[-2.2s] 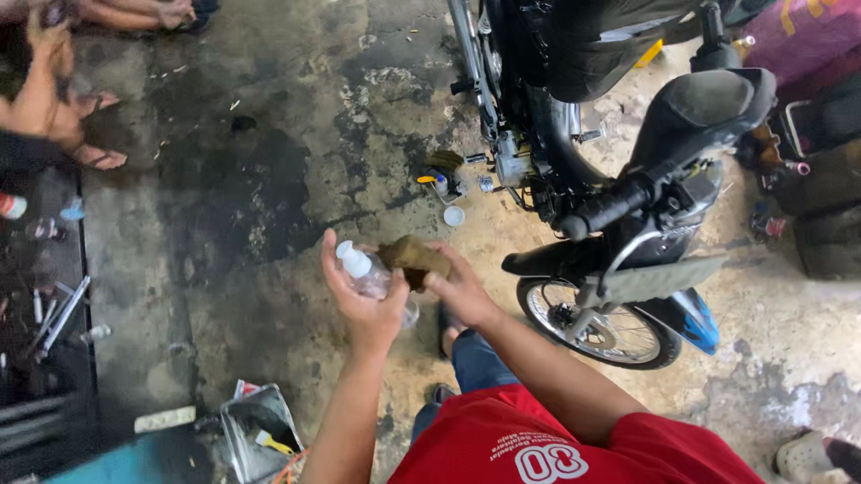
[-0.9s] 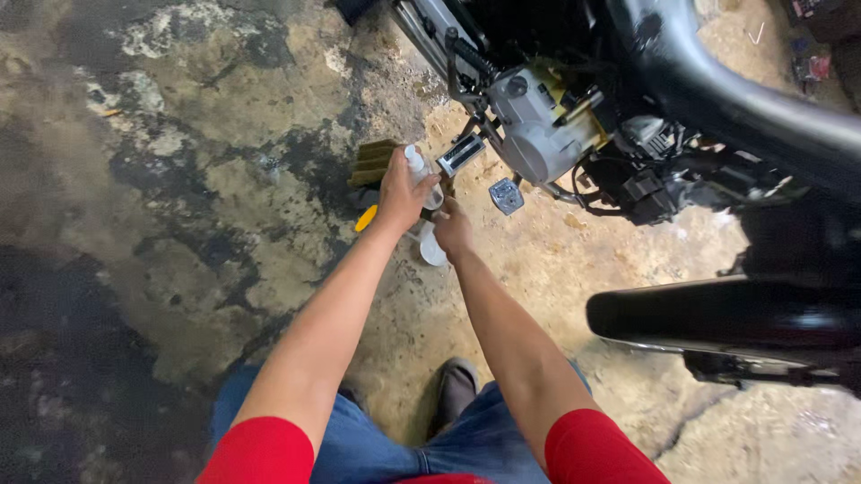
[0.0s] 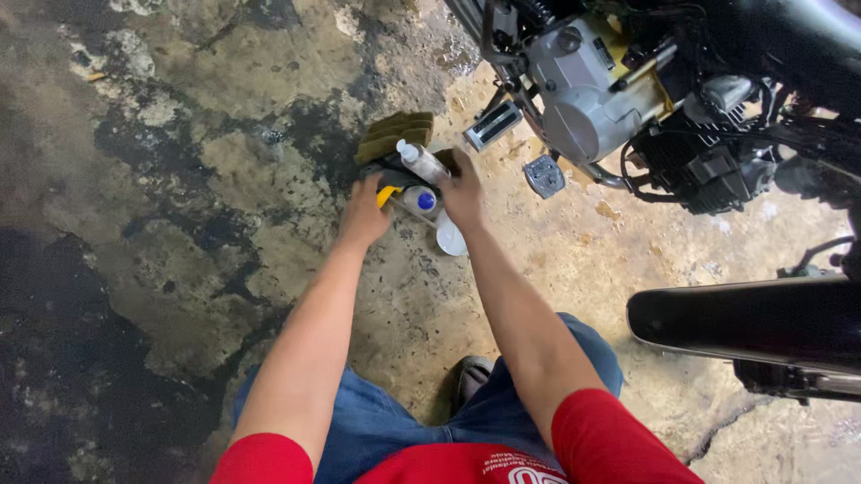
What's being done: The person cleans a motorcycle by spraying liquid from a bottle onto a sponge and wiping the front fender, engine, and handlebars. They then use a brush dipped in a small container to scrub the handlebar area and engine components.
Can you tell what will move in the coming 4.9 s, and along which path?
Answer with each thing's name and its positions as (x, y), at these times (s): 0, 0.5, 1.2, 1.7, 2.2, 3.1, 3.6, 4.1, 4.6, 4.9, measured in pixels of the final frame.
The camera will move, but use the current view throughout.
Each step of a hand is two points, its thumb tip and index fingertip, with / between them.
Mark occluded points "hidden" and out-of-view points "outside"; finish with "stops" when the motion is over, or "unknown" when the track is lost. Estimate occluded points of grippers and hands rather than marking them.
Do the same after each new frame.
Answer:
yellow-handled paintbrush: (387, 195) (379, 194) (460, 171) (486, 190) (497, 203) (674, 265) hidden outside outside outside
small round plastic container: (452, 237) (452, 237) (437, 215) (450, 233) (448, 206) (541, 244) (635, 369) outside outside outside
left hand: (388, 201)/(378, 168) (376, 184)/(370, 174) (463, 240)/(462, 224) (462, 227)/(468, 207) (452, 245)/(455, 177) (647, 366)/(596, 91) unknown
right hand: (437, 174)/(451, 148) (404, 208)/(409, 184) (440, 173)/(443, 163) (465, 184)/(464, 174) (476, 198)/(487, 203) (650, 236)/(608, 245) unknown

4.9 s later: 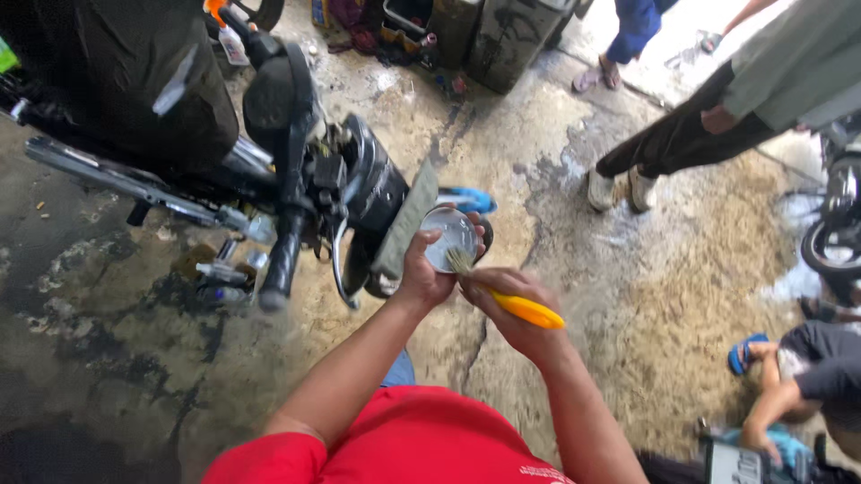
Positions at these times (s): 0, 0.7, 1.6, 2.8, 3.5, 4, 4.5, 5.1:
yellow-handled paintbrush: (500, 294) (488, 225) (433, 202) (370, 199) (387, 101) (350, 86) (358, 123) (361, 143)
small round plastic container: (448, 239) (387, 223) (275, 235) (257, 230) (302, 219) (340, 196) (284, 214) (277, 202)
left hand: (433, 232)/(451, 209) (368, 225)/(370, 189) (248, 260)/(233, 204) (229, 243)/(226, 194) (276, 232)/(269, 188) (313, 210)/(302, 166) (255, 229)/(241, 186) (249, 220)/(238, 172)
right hand: (482, 288)/(480, 272) (471, 240)/(454, 230) (431, 199)/(418, 195) (378, 197)/(377, 190) (386, 94)/(381, 99) (343, 60)/(342, 63) (347, 95)/(344, 104) (362, 113)/(357, 123)

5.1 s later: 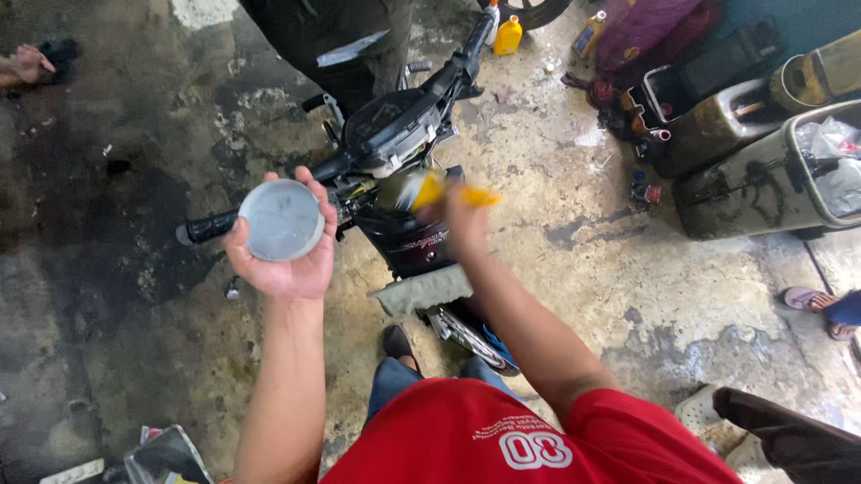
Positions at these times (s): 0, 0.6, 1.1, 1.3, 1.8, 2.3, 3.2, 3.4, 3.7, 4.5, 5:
yellow-handled paintbrush: (444, 194) (456, 195) (374, 231) (381, 208) (373, 205) (385, 239) (423, 218) (437, 223) (437, 222) (455, 182) (449, 175)
small round plastic container: (280, 221) (282, 209) (258, 206) (259, 210) (268, 207) (272, 213) (293, 198) (296, 203) (291, 207) (315, 216) (309, 237)
left hand: (239, 223)/(271, 177) (238, 211)/(272, 164) (214, 213)/(247, 164) (215, 213)/(248, 166) (224, 214)/(258, 165) (224, 214)/(260, 167) (251, 202)/(289, 158) (253, 207)/(292, 161) (254, 214)/(295, 169) (273, 219)/(309, 173) (263, 244)/(297, 194)
right hand: (464, 171)/(455, 174) (443, 186)/(439, 188) (384, 234)/(380, 224) (387, 216)/(380, 204) (380, 216)/(374, 203) (383, 238)/(380, 233) (424, 218)/(419, 216) (417, 228)/(413, 226) (438, 223)/(433, 218) (455, 166)/(449, 171) (448, 150)/(443, 163)

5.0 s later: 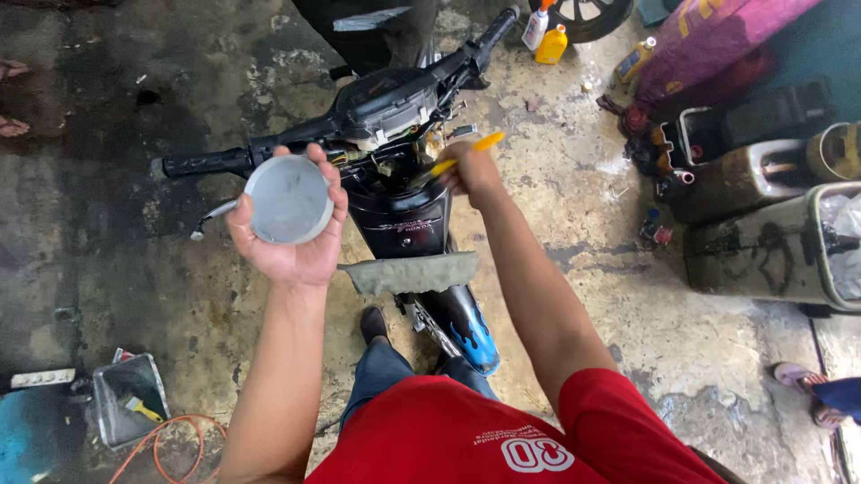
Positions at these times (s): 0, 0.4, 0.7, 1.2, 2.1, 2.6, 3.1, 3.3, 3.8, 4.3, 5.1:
yellow-handled paintbrush: (452, 160) (455, 144) (441, 168) (457, 171) (494, 102) (450, 116) (431, 120) (432, 125) (411, 178) (496, 172) (457, 206)
small round plastic container: (288, 199) (289, 198) (289, 193) (302, 189) (323, 204) (318, 216) (290, 249) (284, 259) (296, 241) (311, 222) (337, 242)
left hand: (239, 199)/(282, 154) (241, 206)/(282, 161) (241, 196)/(283, 151) (253, 185)/(300, 143) (281, 215)/(311, 172) (273, 230)/(295, 176) (248, 273)/(268, 213) (242, 282)/(262, 226) (253, 265)/(278, 210) (268, 226)/(307, 180) (296, 254)/(326, 201)
right hand: (455, 134)/(447, 147) (455, 138)/(449, 144) (452, 161)/(446, 165) (459, 167)/(452, 174) (485, 88)/(480, 91) (445, 102)/(441, 106) (421, 118)/(421, 130) (421, 121)/(422, 131) (411, 165)/(408, 171) (474, 175)/(464, 179) (454, 220)/(444, 211)

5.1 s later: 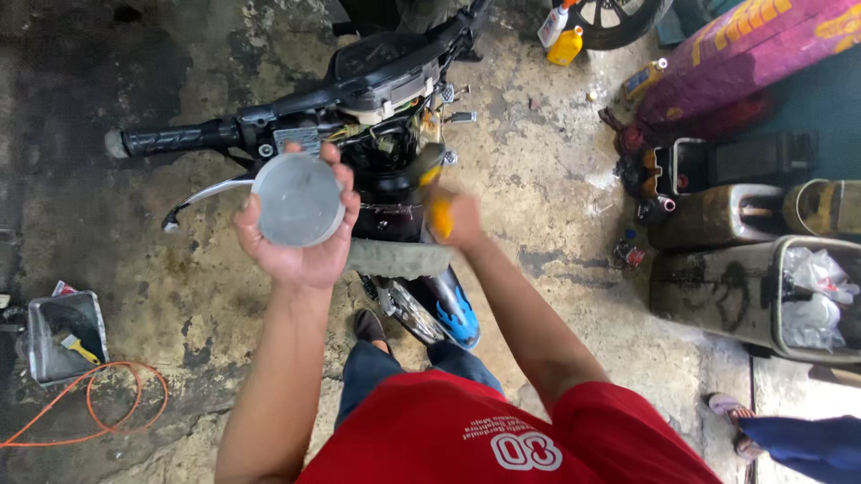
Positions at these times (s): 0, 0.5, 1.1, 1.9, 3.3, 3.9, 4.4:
yellow-handled paintbrush: (433, 191) (412, 179) (397, 207) (592, 120) (518, 109) (451, 145) (453, 143)
small round plastic container: (297, 199) (306, 229) (336, 216) (477, 186) (494, 160) (483, 211) (492, 215)
left hand: (250, 202)/(294, 155) (258, 239)/(292, 187) (293, 229)/(328, 172) (446, 198)/(450, 148) (486, 174)/(466, 154) (481, 222)/(466, 204) (488, 226)/(472, 208)
right hand: (427, 205)/(419, 193) (392, 211)/(392, 201) (389, 207)/(387, 198) (596, 114)/(575, 107) (519, 98)/(510, 114) (449, 148)/(446, 154) (445, 142)/(442, 147)

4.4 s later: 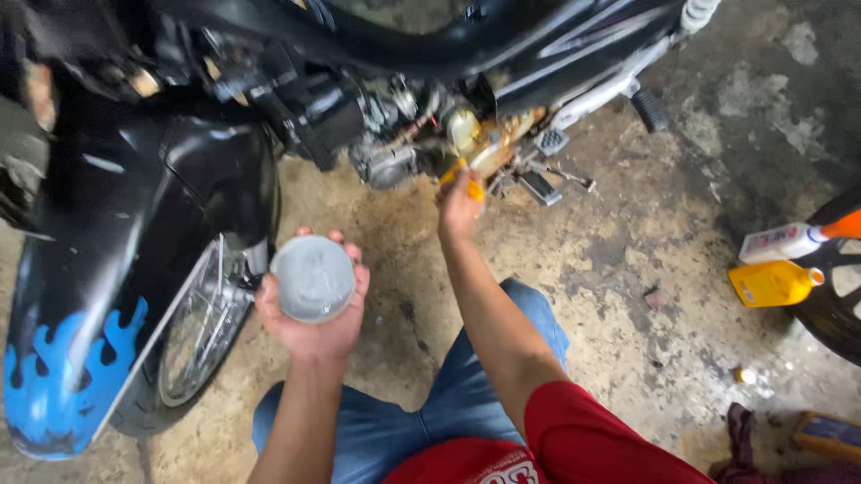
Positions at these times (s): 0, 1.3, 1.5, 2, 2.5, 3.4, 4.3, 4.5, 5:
yellow-handled paintbrush: (460, 175) (420, 107) (393, 100) (334, 114) (340, 109) (263, 107) (167, 68) (192, 63) (212, 140)
small round plastic container: (312, 278) (302, 281) (296, 276) (281, 271) (286, 284) (274, 281) (220, 287) (203, 282) (170, 286)
left hand: (261, 276)/(302, 228) (250, 285)/(288, 230) (247, 287)/(286, 235) (226, 282)/(269, 228) (229, 287)/(276, 235) (211, 288)/(259, 233) (160, 296)/(210, 240) (139, 294)/(195, 236) (99, 297)/(160, 235)
right hand: (449, 159)/(441, 163) (402, 118)/(405, 123) (403, 114)/(403, 111) (314, 123)/(324, 116) (313, 116)/(321, 110) (266, 111)/(274, 112) (150, 79)/(164, 81) (125, 44)/(137, 57) (208, 152)/(205, 148)

